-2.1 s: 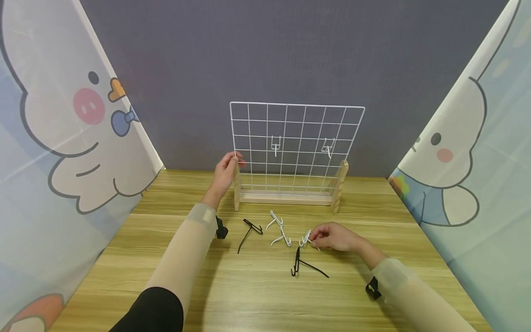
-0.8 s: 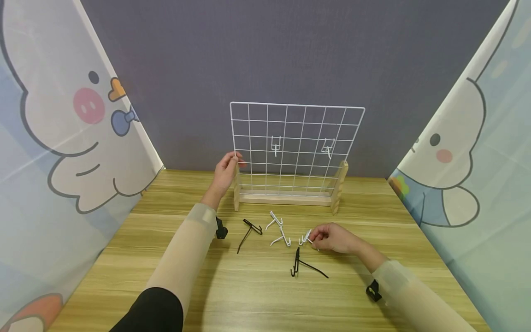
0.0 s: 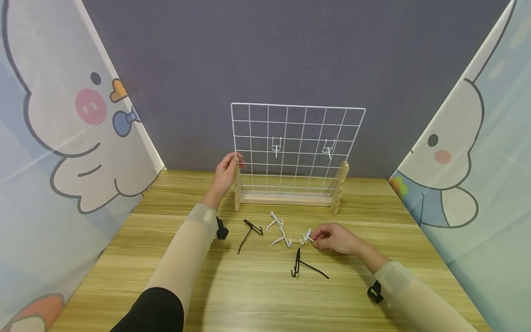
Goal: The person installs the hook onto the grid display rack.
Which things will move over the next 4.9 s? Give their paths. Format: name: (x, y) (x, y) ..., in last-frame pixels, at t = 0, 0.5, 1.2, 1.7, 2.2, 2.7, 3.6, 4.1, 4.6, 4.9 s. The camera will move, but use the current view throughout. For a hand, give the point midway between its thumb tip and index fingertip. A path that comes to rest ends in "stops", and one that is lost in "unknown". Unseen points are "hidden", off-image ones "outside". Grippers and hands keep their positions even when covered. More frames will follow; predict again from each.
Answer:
white metal hook: (308, 237) (311, 228) (313, 215) (312, 209) (309, 201) (303, 185) (299, 162) (297, 146) (295, 133) (296, 126)
right hand: (314, 247) (317, 239) (318, 225) (316, 220) (311, 211) (303, 195) (298, 171) (295, 155) (292, 140) (293, 134)

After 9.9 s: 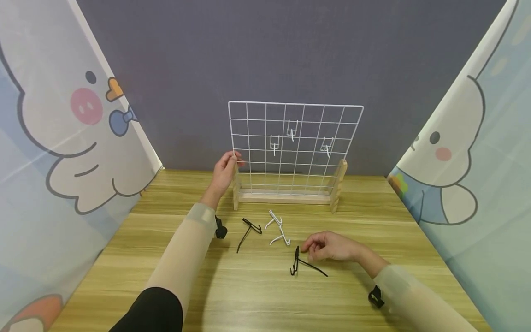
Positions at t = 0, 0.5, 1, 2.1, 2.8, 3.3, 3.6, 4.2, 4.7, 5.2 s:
black metal hook: (300, 261) (300, 261) (300, 260) (301, 257) (303, 239) (307, 221) (308, 207) (305, 194) (299, 185) (293, 174)
right hand: (308, 262) (308, 267) (308, 267) (311, 265) (313, 248) (314, 231) (314, 217) (309, 203) (301, 192) (292, 181)

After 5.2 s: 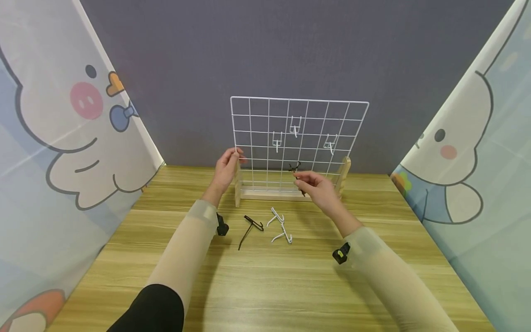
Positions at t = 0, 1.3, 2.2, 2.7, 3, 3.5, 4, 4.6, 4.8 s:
right hand: (295, 179) (290, 173) (289, 176) (289, 176) (290, 175) (293, 179) (301, 200) (296, 232) (293, 238)

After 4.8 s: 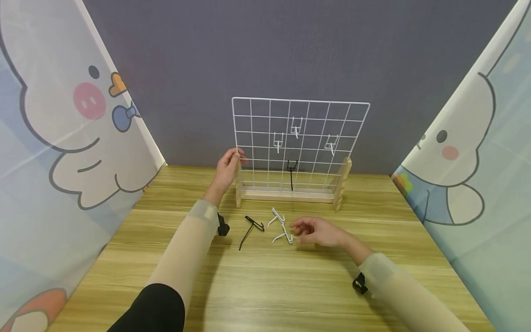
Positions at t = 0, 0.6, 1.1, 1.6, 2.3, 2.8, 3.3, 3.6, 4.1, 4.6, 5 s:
right hand: (294, 238) (288, 240) (288, 241) (288, 240) (292, 242) (291, 241) (291, 240) (290, 240) (292, 235) (297, 250) (295, 253)

